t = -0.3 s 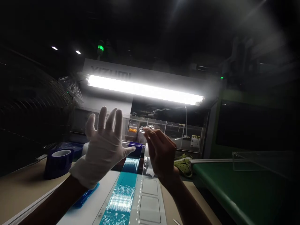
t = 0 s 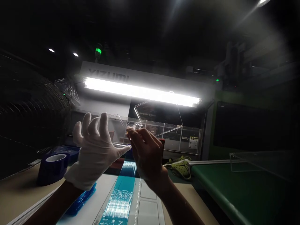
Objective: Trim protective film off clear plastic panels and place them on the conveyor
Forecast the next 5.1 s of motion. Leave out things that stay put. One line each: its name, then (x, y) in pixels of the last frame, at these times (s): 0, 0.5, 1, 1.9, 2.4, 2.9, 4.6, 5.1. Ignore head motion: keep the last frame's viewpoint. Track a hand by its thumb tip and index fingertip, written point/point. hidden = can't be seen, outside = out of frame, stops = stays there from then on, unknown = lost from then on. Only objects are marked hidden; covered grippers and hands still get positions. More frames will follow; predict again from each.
clear plastic panel: (112, 129) (111, 135) (123, 151) (119, 220) outside outside outside outside
clear plastic panel: (160, 122) (159, 124) (163, 140) outside outside outside (172, 201) (172, 201)
left hand: (132, 145)/(104, 114) (131, 148)/(105, 120) (137, 167)/(123, 139) outside/(126, 195) outside/(129, 201) outside/(134, 209) outside outside
right hand: (130, 135)/(126, 132) (131, 146)/(125, 138) (140, 159)/(136, 154) outside/(152, 197) outside/(152, 189) outside/(163, 210) outside outside

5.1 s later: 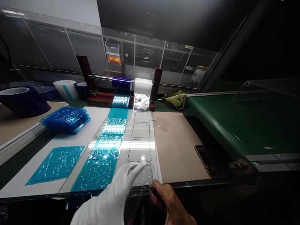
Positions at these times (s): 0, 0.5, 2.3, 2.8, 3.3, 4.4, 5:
clear plastic panel: (139, 194) (150, 189) (139, 150) stops
clear plastic panel: (162, 124) (162, 124) (162, 124) (162, 124) (163, 121) (142, 167) (152, 169)
utility knife: (154, 191) (164, 193) (176, 153) stops
left hand: (133, 182)/(145, 160) (141, 172)/(157, 158) unknown
right hand: outside/(154, 208) outside/(163, 207) (143, 156)/(141, 132) (151, 129)/(155, 119) (157, 110)/(156, 115) (153, 160)/(152, 170) (162, 155)/(159, 166)

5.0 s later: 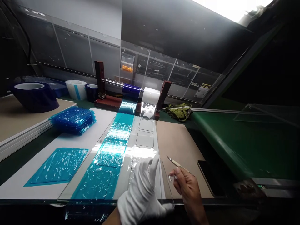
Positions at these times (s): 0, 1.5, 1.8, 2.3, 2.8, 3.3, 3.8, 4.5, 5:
clear plastic panel: (157, 181) hidden (145, 188) (157, 192) (160, 188) (163, 183) (159, 174) (166, 150) (180, 94)
utility knife: (180, 166) (179, 166) (180, 173) (169, 198) (173, 198) (195, 202) (192, 176) stops
right hand: (173, 168)/(167, 179) (175, 159)/(177, 159) (179, 166)/(173, 169) (164, 214)/(168, 204) outside/(173, 207) (183, 206)/(189, 205) (177, 177)/(184, 154) (175, 169)/(204, 129) unknown

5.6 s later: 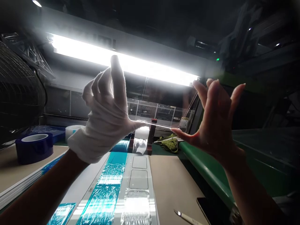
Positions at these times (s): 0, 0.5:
left hand: (153, 122)/(119, 58) (148, 126)/(99, 48)
right hand: (175, 124)/(216, 79) (174, 125)/(232, 72)

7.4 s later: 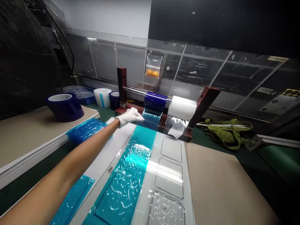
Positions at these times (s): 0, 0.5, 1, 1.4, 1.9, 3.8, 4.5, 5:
utility knife: hidden hidden hidden outside outside (134, 167) outside outside
panel covered in blue film: (120, 197) (120, 197) (120, 197) (120, 197) (120, 197) (120, 201) (117, 205) outside

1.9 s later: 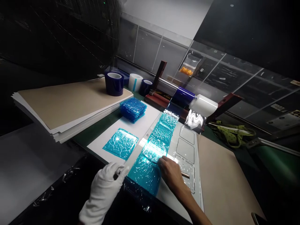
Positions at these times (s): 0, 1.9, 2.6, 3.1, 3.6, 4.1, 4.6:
utility knife: (172, 169) (163, 137) (184, 170) (179, 183) (179, 184) (181, 173) (184, 158)
panel covered in blue film: (155, 152) (155, 154) (155, 154) (156, 166) (149, 169) (121, 142) (121, 141)
left hand: (128, 168)/(123, 173) (145, 139)/(148, 137) (160, 176)/(156, 145) (147, 171)/(161, 156) (134, 159)/(132, 151) (120, 133)/(118, 131) (158, 140)/(158, 123)
right hand: (162, 163)/(160, 168) (155, 136)/(157, 135) (177, 162)/(174, 163) (170, 168)/(168, 174) (170, 174)/(164, 167) (179, 170)/(176, 165) (182, 155)/(178, 157)

